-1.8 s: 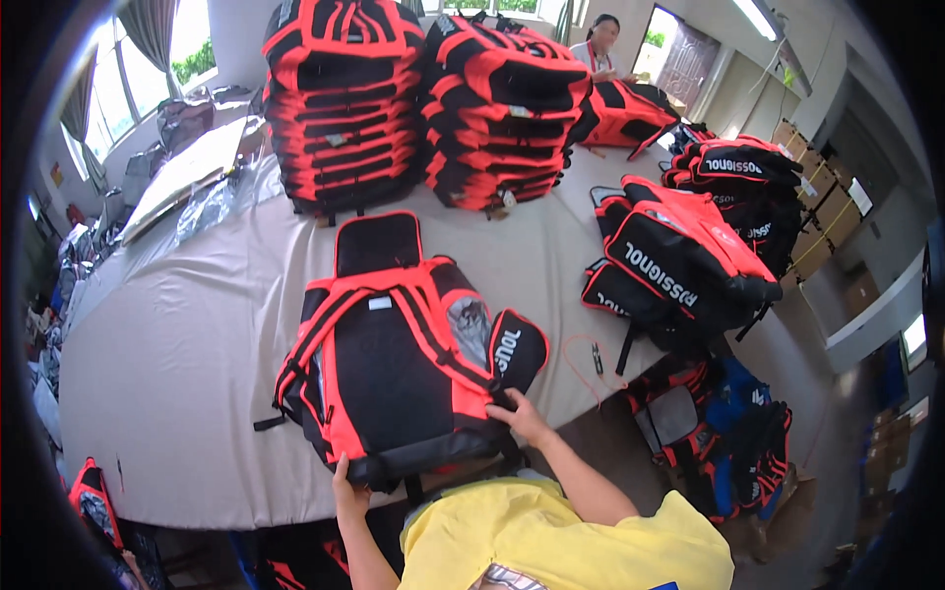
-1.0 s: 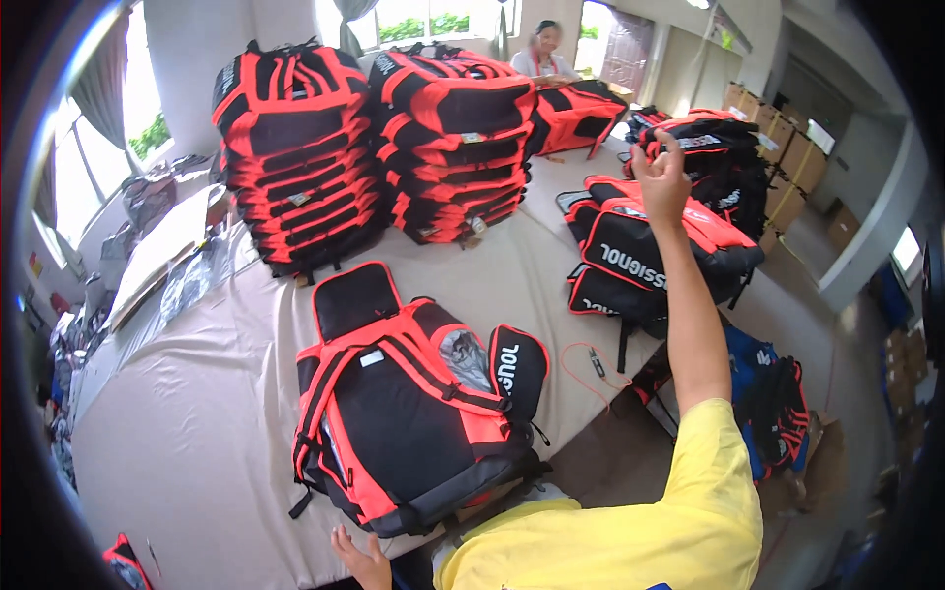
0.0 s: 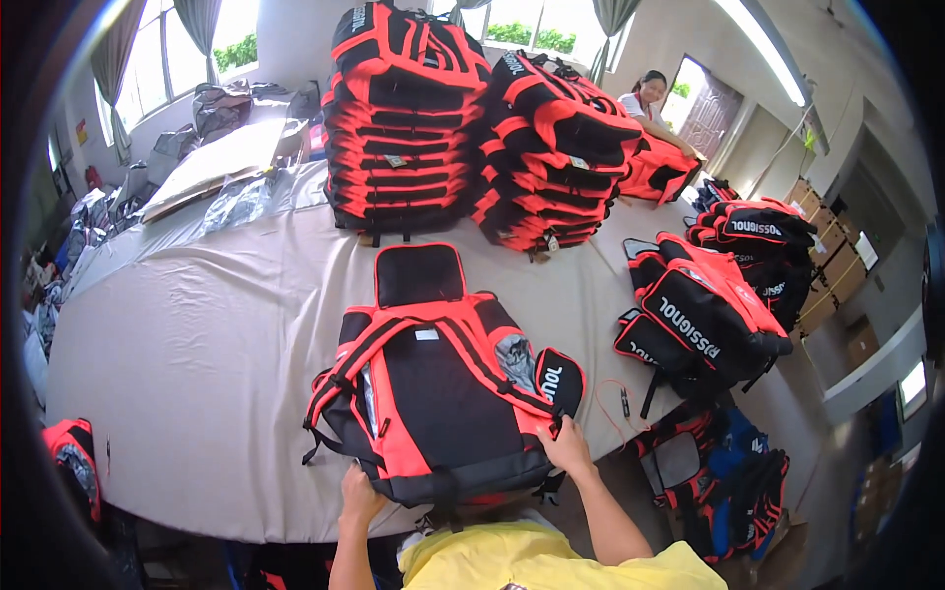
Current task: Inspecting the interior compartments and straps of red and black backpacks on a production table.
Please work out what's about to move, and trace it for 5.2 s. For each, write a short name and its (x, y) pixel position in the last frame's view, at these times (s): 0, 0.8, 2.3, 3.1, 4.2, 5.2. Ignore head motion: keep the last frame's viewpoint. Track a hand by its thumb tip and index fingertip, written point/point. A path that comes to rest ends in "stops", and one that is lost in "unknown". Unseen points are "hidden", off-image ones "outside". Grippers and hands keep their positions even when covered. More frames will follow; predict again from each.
red and black backpack: (440, 395) (436, 418) (432, 411) (447, 421) (427, 413) (448, 402)
left hand: (392, 481)/(382, 464) (390, 504)/(371, 487) (370, 438)/(347, 418) (439, 342)/(421, 342) (368, 489)/(370, 486) (373, 422)/(360, 408)
right hand: (537, 430)/(566, 417) (540, 415)/(554, 381) (454, 474)/(459, 442) (452, 471)/(452, 450) (411, 487)/(406, 465) (412, 385)/(413, 368)

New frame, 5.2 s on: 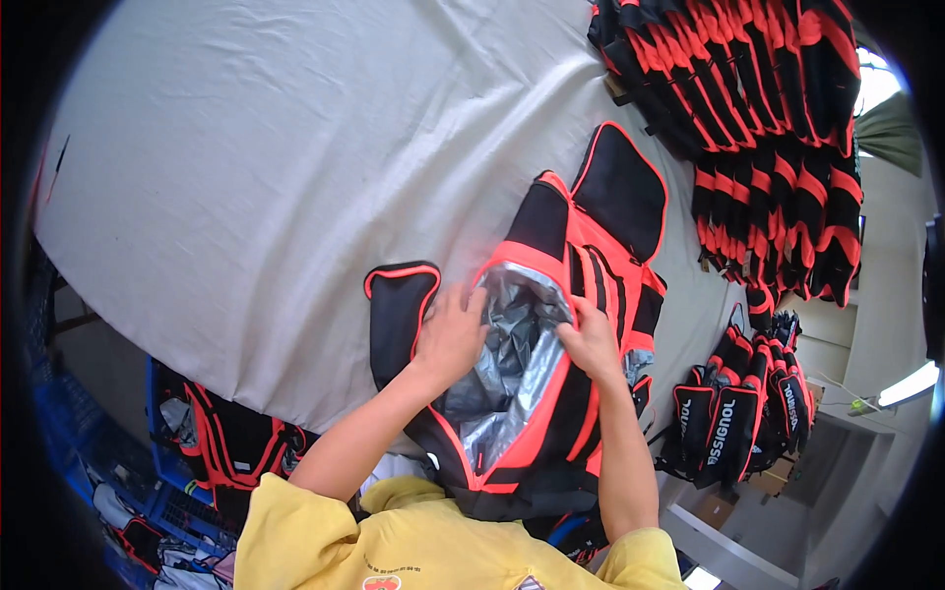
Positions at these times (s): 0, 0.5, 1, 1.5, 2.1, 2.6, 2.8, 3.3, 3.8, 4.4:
red and black backpack: (558, 347) (552, 360) (554, 338) (555, 346) (539, 336) (548, 348) (542, 344) (559, 330) (561, 333) (554, 343)
left hand: (477, 323)/(475, 297) (484, 334)/(478, 329) (376, 447)/(377, 439) (352, 432)/(370, 420) (328, 418)/(333, 392) (529, 266)/(542, 228) (538, 268)/(540, 233) (544, 276)/(548, 239) (531, 272)/(536, 238) (526, 275)/(531, 238)
right hand: (560, 323)/(567, 295) (576, 341)/(582, 311) (470, 422)/(474, 402) (496, 425)/(497, 407) (562, 381)/(580, 363) (537, 406)/(558, 385) (571, 382)/(573, 365) (544, 188)/(547, 188) (630, 235)/(626, 226) (590, 355)/(595, 351)

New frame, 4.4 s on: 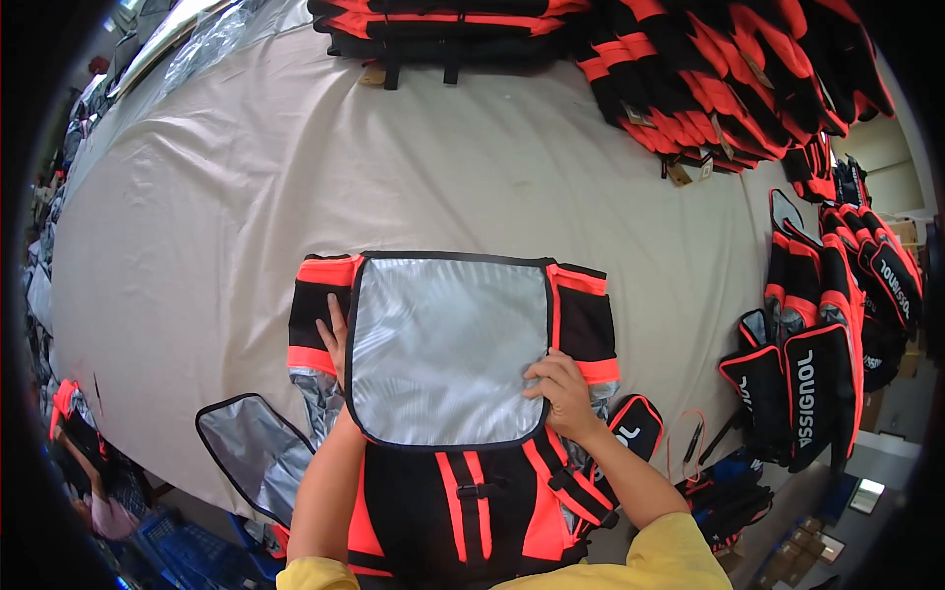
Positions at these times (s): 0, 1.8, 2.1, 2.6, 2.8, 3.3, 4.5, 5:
red and black backpack: (458, 406) (436, 458) (436, 453) (449, 416) (449, 411) (438, 464) (438, 525) (456, 492)
left hand: (400, 341)/(379, 301) (476, 521)/(454, 475) (309, 373)/(311, 351) (344, 372)/(377, 369) (344, 374)/(376, 369) (339, 450)/(366, 426) (497, 496)/(497, 476) (458, 357)/(453, 350)
right hand: (533, 396)/(531, 392) (569, 513)/(589, 468) (536, 431)/(544, 391) (562, 365)/(518, 382) (566, 364)/(519, 382) (576, 435)/(532, 421) outside (434, 574)/(434, 541)

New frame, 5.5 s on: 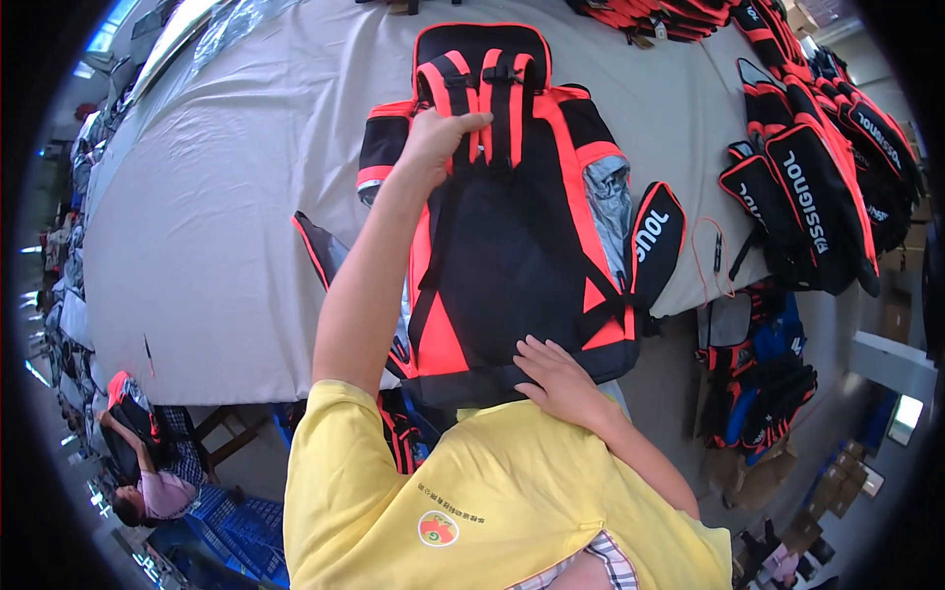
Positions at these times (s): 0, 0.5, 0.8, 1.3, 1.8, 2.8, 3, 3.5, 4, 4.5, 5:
red and black backpack: (505, 239) (507, 229) (503, 223) (500, 228) (505, 222) (521, 230) (505, 238) (511, 259) (520, 265) (566, 347) (551, 307)
left hand: (489, 119)/(484, 119) (446, 212)/(438, 196) (448, 263)/(442, 247) (447, 262)/(445, 247) (452, 255)/(418, 232) (469, 226)/(452, 213) (502, 206)/(491, 201) (401, 390)/(408, 386) (431, 345)/(449, 332) (555, 393)/(576, 358) (577, 373)/(592, 355)
right hand: (519, 389)/(517, 358) (543, 383)/(539, 355) (545, 364)/(540, 339) (649, 321)/(565, 256) (571, 197)/(571, 189) (666, 401)/(668, 395) (630, 380)/(634, 364) (619, 413)/(617, 407) (569, 391)/(564, 375) (541, 433)/(532, 413) (607, 380)/(659, 327)

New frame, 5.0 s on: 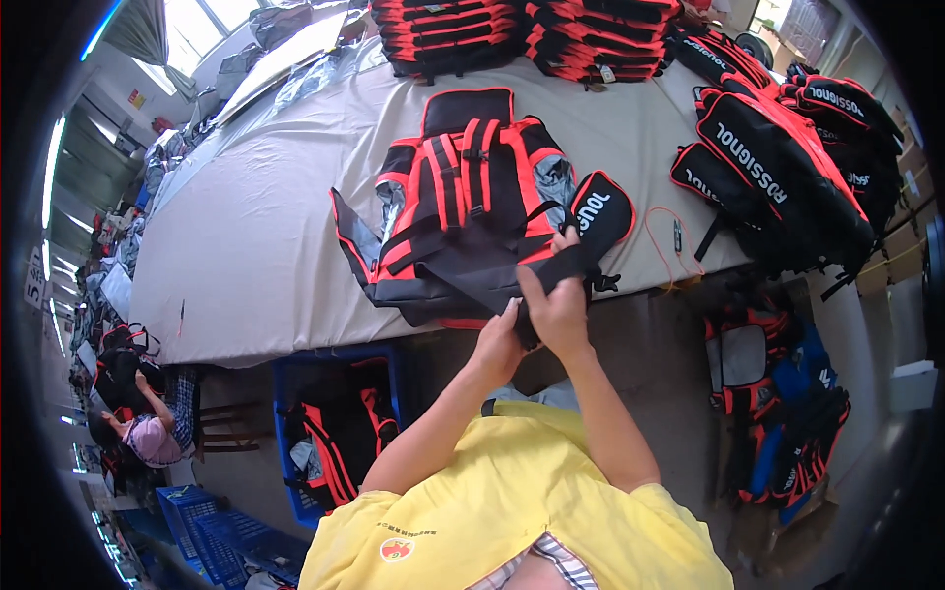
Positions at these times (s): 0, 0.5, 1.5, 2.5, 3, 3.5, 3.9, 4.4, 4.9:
red and black backpack: (472, 214) (478, 201) (481, 194) (483, 210) (484, 203) (488, 206) (494, 215) (482, 207) (478, 210)
left hand: (514, 300)/(534, 295) (404, 223)/(447, 213) (497, 290)/(502, 277) (540, 329)/(513, 274) (526, 334)/(509, 284) (542, 337)/(513, 292) (542, 343)/(511, 292) (533, 234)/(520, 220) (504, 214)/(500, 203)
right hand: (520, 272)/(567, 230) (595, 277)/(592, 272) (609, 227)/(624, 225) (543, 266)/(553, 251) (531, 355)/(537, 350) (610, 279)/(619, 269) (611, 319)/(620, 316) (611, 309)/(619, 304) (539, 202)/(554, 207)

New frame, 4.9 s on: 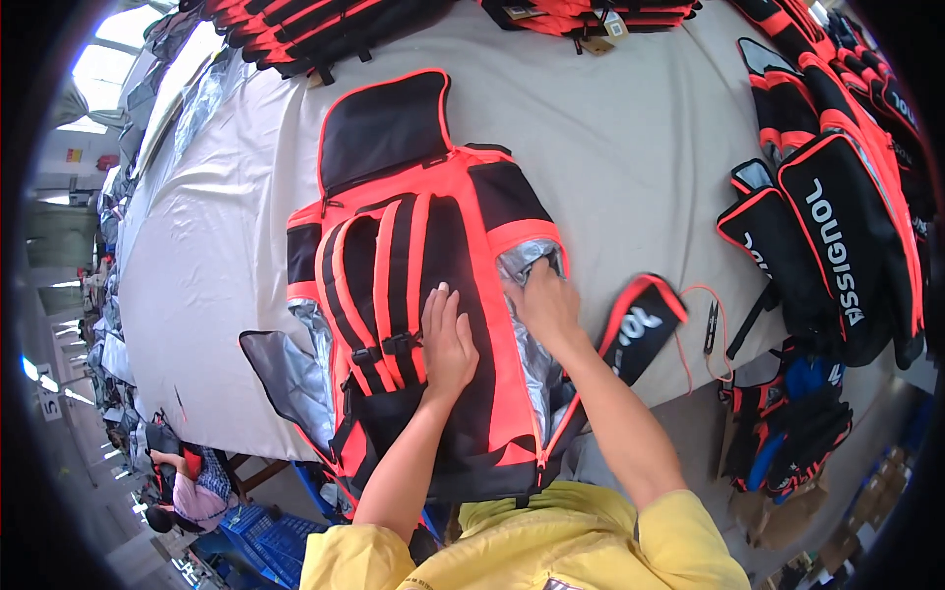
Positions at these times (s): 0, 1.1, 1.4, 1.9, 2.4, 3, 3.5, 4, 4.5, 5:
red and black backpack: (425, 317) (442, 303) (443, 322) (429, 352) (403, 372) (152, 435) (402, 317) (439, 278) (431, 282) (422, 284)
left hand: (462, 318)/(455, 296) (542, 317)/(523, 330) (530, 327)/(530, 333) (428, 496)/(409, 458) (398, 439)/(387, 416) (236, 481)/(249, 435) (322, 456)/(323, 447) (387, 401)/(362, 373) (391, 401)/(365, 375) (398, 413)/(374, 384)
right hand: (513, 280)/(536, 279) (587, 395)/(597, 383) (587, 411)/(594, 393) (567, 449)/(568, 436) (560, 452)/(577, 433) (347, 565)/(291, 545) (521, 425)/(495, 398) (541, 379)/(553, 336) (505, 401)/(510, 395) (479, 493)/(451, 476)

